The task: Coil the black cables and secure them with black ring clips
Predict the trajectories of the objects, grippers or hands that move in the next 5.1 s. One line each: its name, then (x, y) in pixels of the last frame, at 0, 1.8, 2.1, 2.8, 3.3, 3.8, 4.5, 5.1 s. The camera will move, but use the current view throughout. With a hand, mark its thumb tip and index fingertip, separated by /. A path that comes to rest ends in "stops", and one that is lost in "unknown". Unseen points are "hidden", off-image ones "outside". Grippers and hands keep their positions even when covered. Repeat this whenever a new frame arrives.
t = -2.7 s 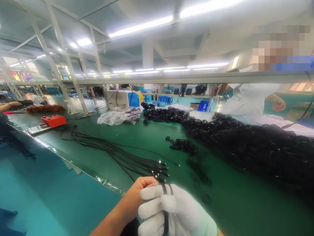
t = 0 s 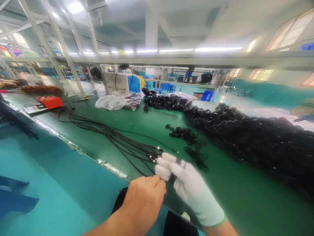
black cable: (174, 174) (168, 171) (166, 177) (169, 186) (168, 179) (171, 167) (170, 168) (177, 164)
left hand: (159, 185)/(159, 195) (166, 168)/(166, 172) unknown
right hand: (170, 164)/(169, 163) (167, 178)/(157, 175) (166, 192)/(158, 190) (164, 202)/(158, 213) (181, 182)/(172, 158) (167, 180)/(159, 163) (164, 173)/(159, 170) (172, 163)/(169, 163)

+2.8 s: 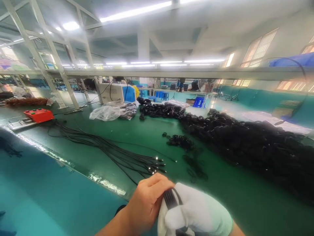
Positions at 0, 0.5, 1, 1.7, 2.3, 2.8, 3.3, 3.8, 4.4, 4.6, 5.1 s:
black cable: (171, 202) (169, 194) (172, 180) (170, 181) (177, 175) (213, 158) (201, 157) (191, 164) (183, 168) (176, 171) (185, 170)
black ring clip: hidden hidden hidden hidden hidden (187, 157) (180, 155) (175, 164) (175, 168) (176, 176) (179, 177)
left hand: (167, 192)/(178, 190) (164, 183)/(177, 185) (163, 176)/(174, 171) (168, 176)/(167, 173) (166, 166)/(169, 166) (183, 159)/(186, 158) (178, 155)/(177, 156) (173, 161)/(171, 166) (171, 175)/(177, 162) (178, 186)/(180, 165) unknown
right hand: (168, 221)/(162, 235) (183, 196)/(172, 170) (169, 195)/(159, 176) (165, 187)/(159, 185) (172, 175)/(169, 175) (213, 146)/(211, 148) (192, 150)/(193, 150) (191, 169)/(182, 163) (176, 174)/(177, 155) (173, 179)/(178, 155) (181, 184)/(176, 166)

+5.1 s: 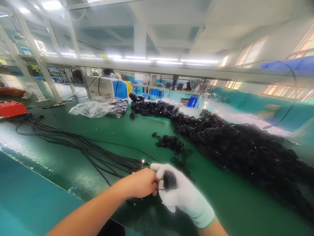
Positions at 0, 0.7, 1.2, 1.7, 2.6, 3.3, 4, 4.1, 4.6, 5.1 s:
black cable: (169, 180) (162, 174) (160, 168) (158, 173) (159, 179) (219, 168) hidden hidden hidden hidden
black ring clip: (161, 188) (161, 174) (160, 173) (158, 179) (159, 178) hidden hidden hidden hidden hidden
black cable: hidden hidden hidden hidden hidden hidden hidden hidden (93, 154) (105, 156)
right hand: (163, 198)/(159, 175) (168, 169)/(156, 170) (158, 179)/(157, 162) (156, 185)/(153, 168) (164, 169)/(148, 180) (217, 174)/(218, 162) (188, 165)/(188, 158) (159, 174)/(160, 166) unknown

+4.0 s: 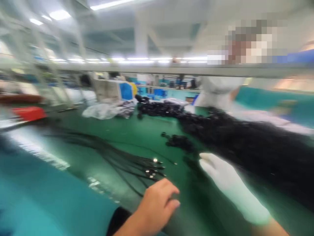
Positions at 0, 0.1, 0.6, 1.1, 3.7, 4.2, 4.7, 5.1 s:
black cable: hidden hidden (107, 153) (122, 154) (176, 202) (174, 186) (185, 173) (177, 194)
left hand: (174, 203)/(180, 196) (147, 185)/(151, 181) (107, 152)/(111, 152) (112, 154)/(117, 151) unknown
right hand: (200, 162)/(199, 156) (172, 171)/(172, 164) unknown

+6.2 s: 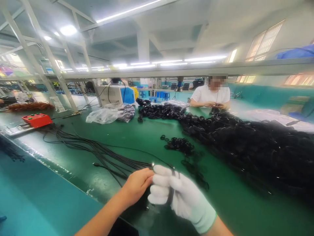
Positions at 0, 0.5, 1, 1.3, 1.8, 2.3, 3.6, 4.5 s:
black cable: (171, 190) (163, 204) (163, 203) (179, 176) (165, 188) (162, 202) (161, 193) (164, 201)
left hand: (154, 177)/(156, 185) (158, 199)/(154, 198) (153, 179)/(157, 187) (152, 175)/(154, 178) (163, 190)/(156, 189) (156, 176)/(156, 179) (156, 190)/(160, 185) (158, 194)/(166, 190)
right hand: (172, 181)/(164, 176) (158, 193)/(149, 194) (163, 192)/(151, 183) (180, 160)/(174, 153) (159, 179)/(155, 177) (156, 196)/(151, 195) (157, 203)/(149, 215) (161, 219)/outside

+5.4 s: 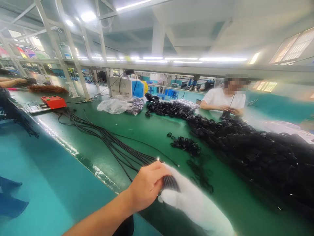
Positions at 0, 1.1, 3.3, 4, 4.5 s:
black cable: (170, 186) (167, 186) hidden (179, 178) (188, 176)
black ring clip: hidden hidden (176, 194) (175, 188) hidden
left hand: (161, 177)/(173, 179) (162, 176)/(163, 176) (175, 212)/(178, 200) (172, 188)/(172, 187) (174, 167)/(177, 162)
right hand: (168, 196)/(161, 169) (158, 189)/(155, 187) unknown

